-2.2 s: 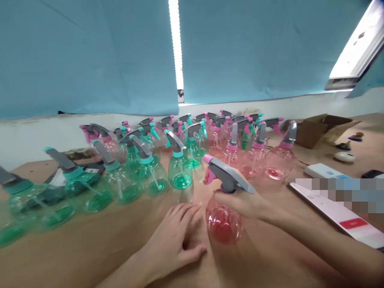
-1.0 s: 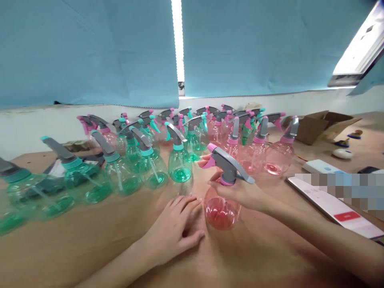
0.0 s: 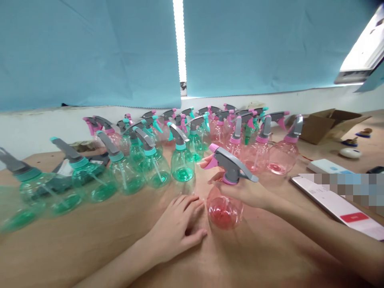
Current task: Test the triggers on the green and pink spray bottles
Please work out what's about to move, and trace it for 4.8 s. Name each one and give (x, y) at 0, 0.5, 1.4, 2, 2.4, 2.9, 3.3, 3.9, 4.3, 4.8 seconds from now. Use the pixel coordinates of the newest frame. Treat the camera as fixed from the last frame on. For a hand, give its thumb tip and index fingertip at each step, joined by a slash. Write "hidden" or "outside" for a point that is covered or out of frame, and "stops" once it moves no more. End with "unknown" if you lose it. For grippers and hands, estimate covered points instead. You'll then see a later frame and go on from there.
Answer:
right hand: (218, 185)/(200, 162) (223, 184)/(220, 179) (219, 182)/(205, 161) (220, 182)/(210, 173) (219, 182)/(212, 180) (219, 183)/(217, 184) (224, 184)/(217, 180) (220, 185)/(217, 178) (217, 183)/(209, 184) (213, 185)/(218, 194)

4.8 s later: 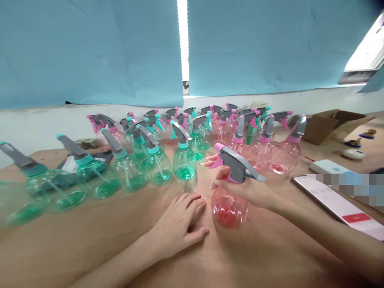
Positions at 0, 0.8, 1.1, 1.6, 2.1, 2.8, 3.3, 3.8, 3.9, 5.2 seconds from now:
right hand: (216, 183)/(221, 191) (216, 183)/(222, 188) (217, 180)/(222, 185) (216, 181)/(223, 184) (213, 180)/(216, 183) (215, 181)/(210, 182) (218, 182)/(214, 187) (224, 184)/(221, 186) (224, 183)/(220, 181) (223, 202)/(233, 172)

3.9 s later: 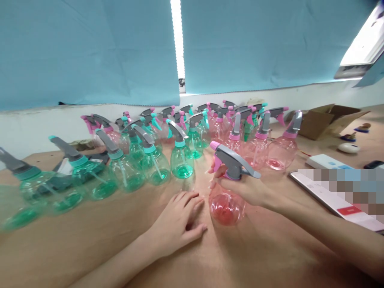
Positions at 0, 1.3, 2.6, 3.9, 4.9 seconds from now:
pink spray bottle: (229, 188) (229, 187) (206, 151) stops
pink spray bottle: (235, 141) (235, 141) (235, 141) (232, 147) (221, 197)
left hand: (204, 227)/(206, 203) (205, 226)/(206, 203) (204, 226)/(206, 204) (204, 225)/(205, 202) (210, 229)/(205, 194)
right hand: (220, 181)/(216, 179) (219, 200)/(229, 170) (200, 155)/(208, 141) (221, 148)/(237, 141) (219, 209)/(211, 167)

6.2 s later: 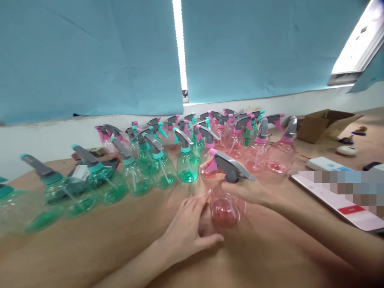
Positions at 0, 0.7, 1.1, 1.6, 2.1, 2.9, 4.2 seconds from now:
pink spray bottle: (229, 193) (230, 184) (231, 179) stops
left hand: (220, 241)/(213, 194) (213, 232)/(215, 203) (212, 227)/(215, 204) (211, 223)/(215, 204) stops

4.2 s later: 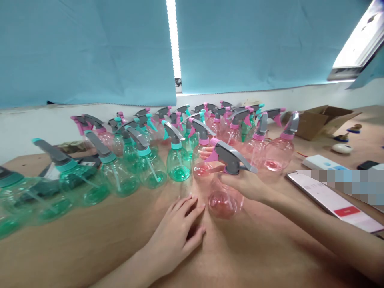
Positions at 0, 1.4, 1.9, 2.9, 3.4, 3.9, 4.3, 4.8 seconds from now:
right hand: (221, 177)/(206, 155) (220, 173)/(215, 172) (221, 175)/(212, 161) (224, 176)/(216, 170) (219, 175)/(207, 161) (217, 174)/(204, 154) (218, 175)/(205, 154) (219, 176)/(208, 158)

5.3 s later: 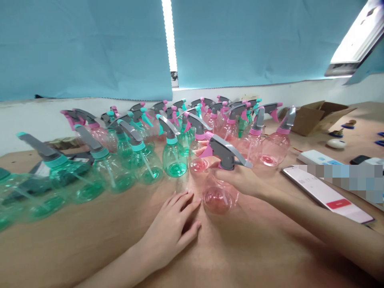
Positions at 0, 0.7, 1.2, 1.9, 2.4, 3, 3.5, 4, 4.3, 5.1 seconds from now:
pink spray bottle: (223, 178) (225, 179) (223, 178) (222, 178) (222, 179) (225, 179) (222, 179) (220, 180) (222, 181) (256, 170)
left hand: (198, 223)/(203, 202) (198, 223)/(203, 202) (198, 223)/(202, 202) (198, 224)/(202, 202) (198, 223)/(202, 202) (198, 223)/(202, 203) (198, 223)/(202, 203) (197, 222)/(202, 202) (197, 220)/(202, 202) (204, 214)/(208, 200)
right hand: (214, 170)/(201, 158) (218, 174)/(201, 158) (212, 170)/(199, 149) (212, 170)/(197, 149) (215, 172)/(200, 153) (215, 172)/(203, 163) (210, 168)/(200, 156) (206, 178)/(207, 167) (216, 200)/(219, 175) (254, 187)/(257, 160)

